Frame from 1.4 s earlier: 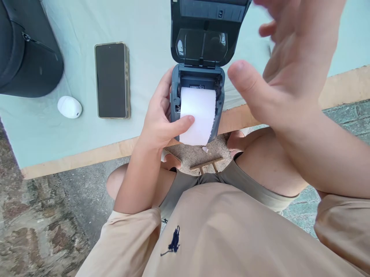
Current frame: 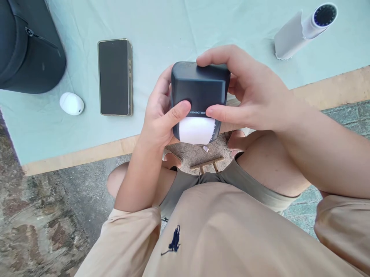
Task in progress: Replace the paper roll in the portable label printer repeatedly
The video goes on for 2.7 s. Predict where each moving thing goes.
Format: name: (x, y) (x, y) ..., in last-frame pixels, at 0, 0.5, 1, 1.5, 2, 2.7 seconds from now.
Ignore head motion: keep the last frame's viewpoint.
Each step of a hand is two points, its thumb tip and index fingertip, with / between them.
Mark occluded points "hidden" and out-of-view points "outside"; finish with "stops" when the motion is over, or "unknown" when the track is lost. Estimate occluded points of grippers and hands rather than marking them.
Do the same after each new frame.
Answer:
dark portable label printer: (199, 99) (201, 98) (197, 94) (201, 86) (198, 83) (197, 89)
white paper roll: (197, 129) (199, 127) (196, 125) (200, 105) (197, 98) (304, 23)
left hand: (188, 105)/(187, 74) (168, 78)/(188, 69) (160, 74)/(162, 52) (182, 86)/(178, 54) (179, 81)/(178, 51) (180, 85)/(178, 59)
right hand: (204, 111)/(191, 68) (211, 97)/(198, 65) (202, 115)/(191, 53) (220, 67)/(220, 43) (215, 73)/(206, 68) unknown

